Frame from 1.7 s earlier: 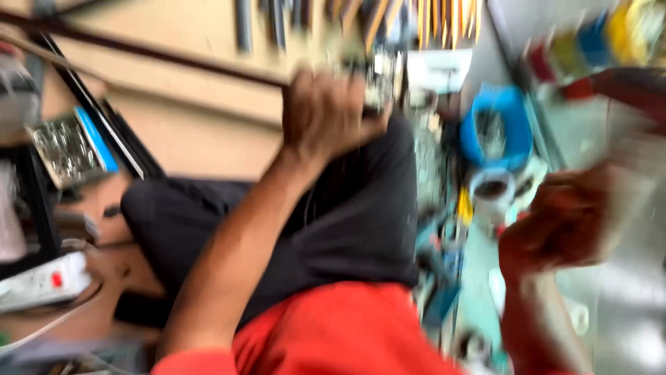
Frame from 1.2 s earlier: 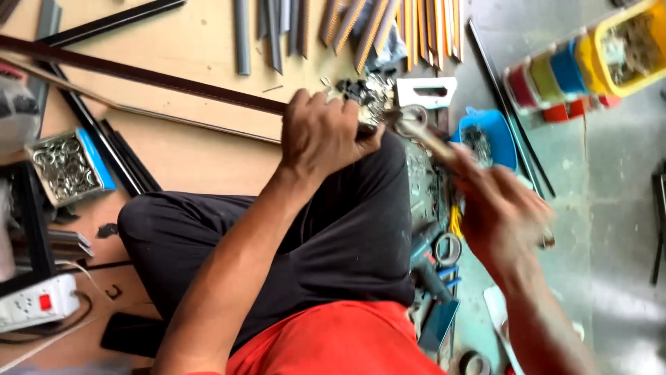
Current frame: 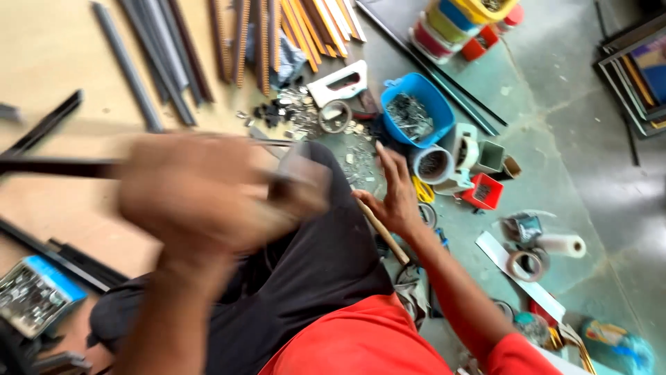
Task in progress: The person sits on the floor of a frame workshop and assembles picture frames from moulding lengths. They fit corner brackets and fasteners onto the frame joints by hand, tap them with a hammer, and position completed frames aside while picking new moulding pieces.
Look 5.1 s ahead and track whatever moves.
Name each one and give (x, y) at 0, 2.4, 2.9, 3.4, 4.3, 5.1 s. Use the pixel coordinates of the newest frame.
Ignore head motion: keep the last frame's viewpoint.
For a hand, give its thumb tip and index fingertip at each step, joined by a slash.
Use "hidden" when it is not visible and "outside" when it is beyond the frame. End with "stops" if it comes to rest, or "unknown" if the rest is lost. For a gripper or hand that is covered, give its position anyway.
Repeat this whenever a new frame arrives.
brown and gold rectangular frame: (114, 165) (486, 173) stops
brown L-shaped half frame: hidden hidden hidden hidden (253, 96) (290, 240)
brown L-shaped half frame: hidden hidden hidden hidden (248, 144) (302, 264)
right hand: (360, 184)/(380, 145) (306, 77)/(306, 66) (264, 106)/(267, 96) (268, 128)/(272, 118) (240, 155)/(247, 140) (296, 144)/(278, 130)

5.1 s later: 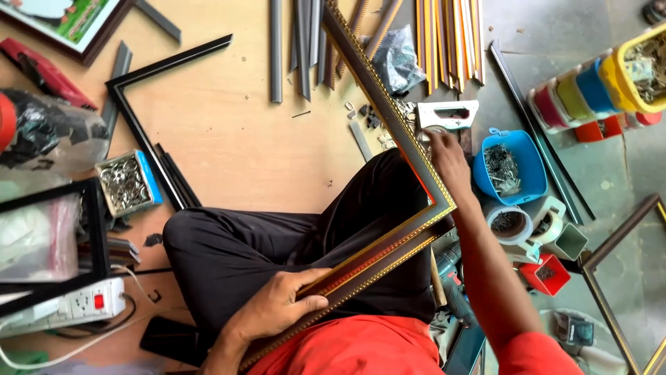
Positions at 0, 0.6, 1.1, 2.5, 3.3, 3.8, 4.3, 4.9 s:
brown L-shaped half frame: (401, 229) (170, 202) outside (261, 97) (262, 95) (252, 93) (241, 90) (230, 94)
brown L-shaped half frame: (401, 255) (401, 148) (307, 165) (339, 159) (343, 160) (356, 161) (291, 142) (288, 146)
left hand: (326, 300)/(335, 267) (173, 191)/(151, 148) (38, 203)/(1, 174) (296, 109)/(287, 92) (302, 117)/(295, 97) (387, 145)/(395, 129) (395, 150)/(396, 134) (398, 146)/(398, 128)
right hand: (434, 152)/(424, 132) (454, 116)/(462, 100) (340, 151)/(346, 148) (402, 144)/(418, 125) (401, 145)/(404, 134) (421, 137)/(412, 130) (413, 138)/(409, 130) (411, 133)/(405, 125)

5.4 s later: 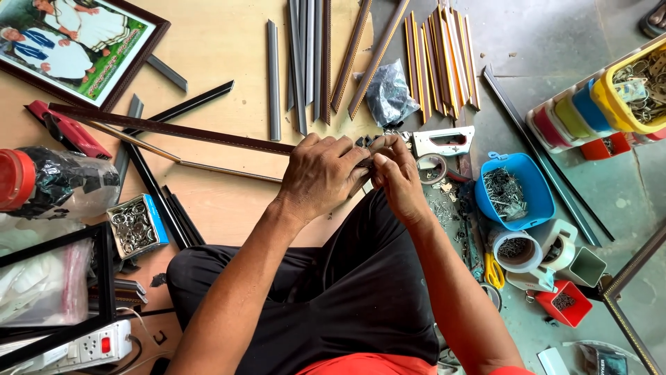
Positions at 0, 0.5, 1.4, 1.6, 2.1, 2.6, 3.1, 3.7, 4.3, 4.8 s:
brown L-shaped half frame: (203, 136) (202, 138) (200, 142) (231, 146) (264, 148) (224, 149) (227, 149) (234, 153) (231, 150) (239, 152)
brown L-shaped half frame: (260, 178) (261, 180) (267, 184) (279, 182) (281, 181) (264, 187) stops
small metal nail: hidden hidden hidden hidden hidden hidden hidden (502, 184) (367, 156) (356, 163)
left hand: (364, 172)/(363, 153) (386, 185)/(342, 167) (389, 171)/(351, 162) (389, 177)/(355, 163) (381, 168)/(342, 169) (379, 161)/(338, 168) (375, 163)/(338, 167) (376, 166)/(337, 171) (385, 172)/(338, 174) (377, 166)/(338, 172)
right hand: (379, 157)/(375, 147) (375, 156)/(376, 142) (367, 172)/(373, 161) (366, 175)/(374, 164) (368, 173)/(373, 154) (502, 200)/(502, 198) (508, 209)/(506, 208) (506, 184)/(513, 171) (384, 153)/(380, 150) (367, 160)/(365, 161)

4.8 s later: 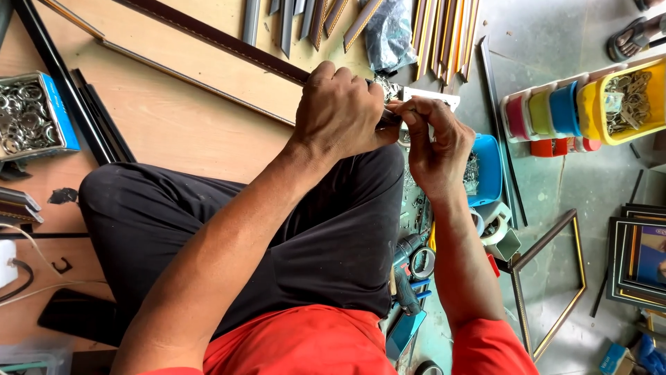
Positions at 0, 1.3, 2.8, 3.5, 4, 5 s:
wooden-handled hammer: (399, 267) (399, 267) (399, 267) (399, 267) (399, 267) (569, 190)
brown L-shaped half frame: (229, 45) (209, 42) (235, 53) (211, 42) (243, 52) (225, 47)
brown L-shaped half frame: (250, 106) (253, 108) (252, 111) (250, 109) (267, 106) (273, 105)
small metal nail: (390, 107) hidden (395, 121) (395, 120) hidden hidden
left hand: (400, 116)/(355, 111) (404, 120)/(356, 111) (399, 125)/(358, 119) (408, 138)/(356, 113) (409, 124)/(361, 113) (418, 127)/(364, 117)
right hand: (407, 108)/(403, 108) (412, 144)/(445, 112) (410, 115)/(404, 116) (384, 132)/(414, 75) (424, 155)/(461, 123) (534, 211)/(540, 208)

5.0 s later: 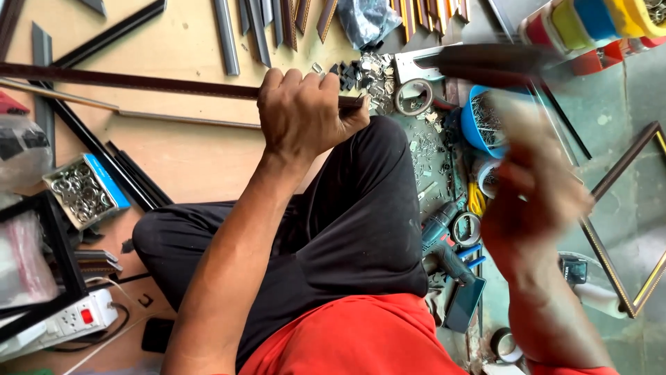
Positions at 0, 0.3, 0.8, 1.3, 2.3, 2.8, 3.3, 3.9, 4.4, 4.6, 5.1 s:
wooden-handled hammer: (520, 125) (528, 127) (541, 123) (442, 127) (431, 208) stops
brown L-shaped half frame: (166, 85) (170, 89) (170, 79) (166, 89) (239, 80) (171, 72) (157, 67) (184, 71) (185, 70) (187, 74) (187, 76)
brown L-shaped half frame: (229, 123) (231, 129) (231, 125) (228, 132) (323, 125) (217, 127) (206, 134) stops
small metal nail: hidden hidden hidden hidden hidden hidden (481, 115) (401, 95) (348, 86) (345, 89) (339, 95)
left hand: (373, 100)/(324, 107) (373, 108)/(323, 110) (373, 112)/(323, 111) (373, 108)/(323, 111) (342, 98)/(339, 87) (322, 100)/(335, 80) (336, 98)/(329, 83) (345, 106)/(327, 83) (345, 102)/(325, 89) (342, 102)/(324, 90) (351, 111)/(318, 98)
right hand: (509, 155)/(507, 151) (508, 168)/(503, 169) (505, 164)/(496, 153) (449, 146)/(447, 112) (476, 117)/(477, 111) (474, 126)/(476, 122) (481, 115)/(489, 109) (410, 102)/(408, 93) (358, 82)/(354, 84) (356, 83)/(353, 86) (349, 91)/(350, 91)

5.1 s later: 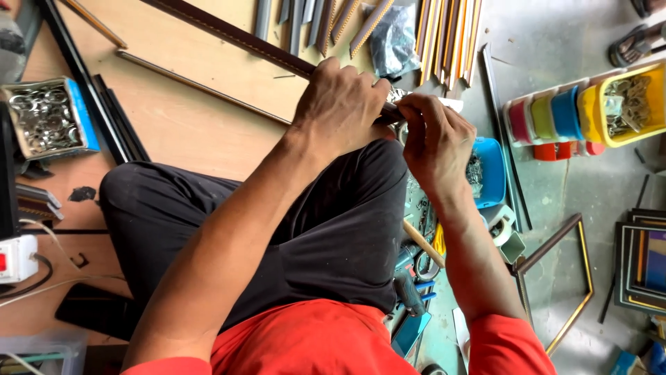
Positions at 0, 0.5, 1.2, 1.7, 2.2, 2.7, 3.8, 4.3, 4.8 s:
wooden-handled hammer: (419, 240) (419, 240) (419, 240) (446, 200) (545, 154) (579, 163) (520, 147) (442, 179) (411, 262)
brown L-shaped half frame: (245, 40) (224, 33) (228, 32) (209, 30) (224, 33) (234, 43) (223, 33) (198, 13) outside
brown L-shaped half frame: (245, 105) (257, 104) (262, 104) (255, 111) (264, 107) (264, 111) (259, 105) (253, 107) (353, 51)
left hand: (390, 123)/(365, 102) (413, 137)/(361, 111) (417, 120)/(368, 108) (411, 117)/(365, 105) (418, 118)/(369, 110) (419, 129)/(368, 111) (415, 125)/(363, 111) (411, 106)/(368, 94) outside
right hand: (407, 103)/(409, 103) (421, 120)/(441, 85) (423, 204)/(427, 196) (436, 202)/(439, 193) (532, 178)/(543, 148) (469, 171)/(472, 141) (498, 173)/(509, 144) (441, 211)/(448, 192) (420, 198)/(434, 186)

